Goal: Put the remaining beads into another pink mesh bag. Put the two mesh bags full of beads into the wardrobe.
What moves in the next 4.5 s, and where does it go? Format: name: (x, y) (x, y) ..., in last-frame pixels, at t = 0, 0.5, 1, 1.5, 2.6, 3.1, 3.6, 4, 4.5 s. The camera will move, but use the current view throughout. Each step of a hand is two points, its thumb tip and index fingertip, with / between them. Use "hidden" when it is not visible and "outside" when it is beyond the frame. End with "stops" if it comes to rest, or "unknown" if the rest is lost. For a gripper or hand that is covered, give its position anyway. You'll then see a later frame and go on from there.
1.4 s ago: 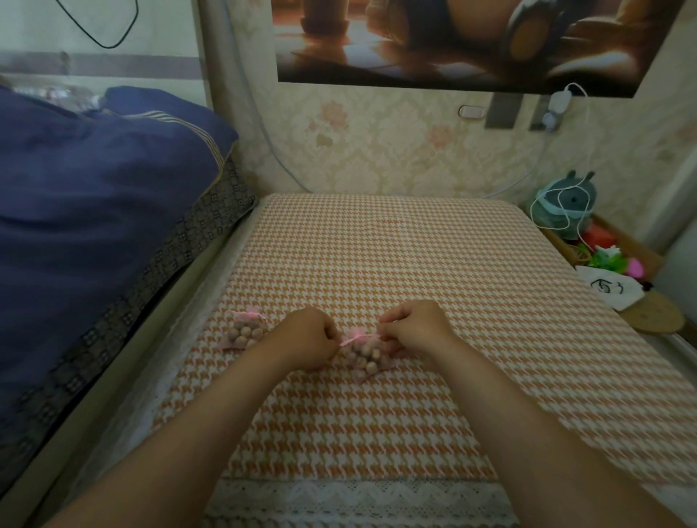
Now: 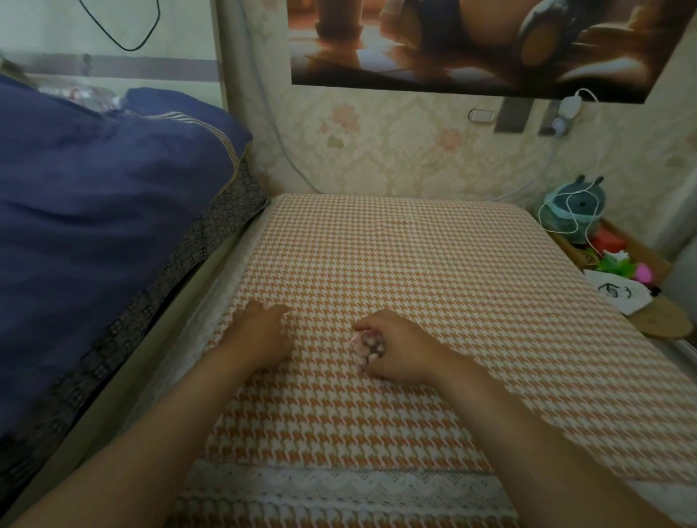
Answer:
pink mesh bag of beads: hidden (366, 336) (366, 333) (384, 279) outside hidden hidden hidden hidden
pink mesh bag of beads: (369, 348) (397, 335) (398, 336) (408, 288) outside hidden hidden hidden hidden
left hand: (288, 335)/(285, 305) (389, 360)/(369, 335) (373, 347)/(368, 317) (388, 292)/(386, 284) outside unknown
right hand: (361, 368)/(353, 319) (388, 344)/(387, 306) (379, 343)/(401, 305) (403, 288)/(408, 257) unknown

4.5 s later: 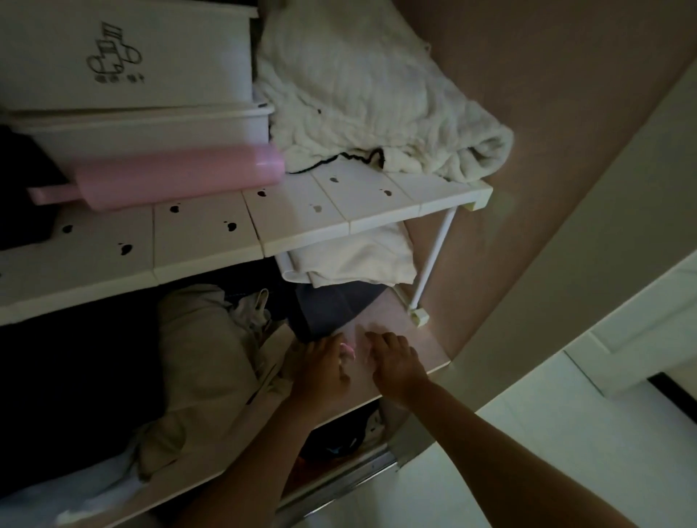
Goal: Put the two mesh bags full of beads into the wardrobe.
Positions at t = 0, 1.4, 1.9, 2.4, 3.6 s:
left hand: (341, 373)/(348, 348) (430, 330)/(424, 329) (362, 333)/(365, 320) (344, 356)/(343, 349) unknown
right hand: (379, 368)/(369, 330) (434, 364)/(433, 329) (402, 339)/(392, 326) (341, 356)/(343, 365) unknown

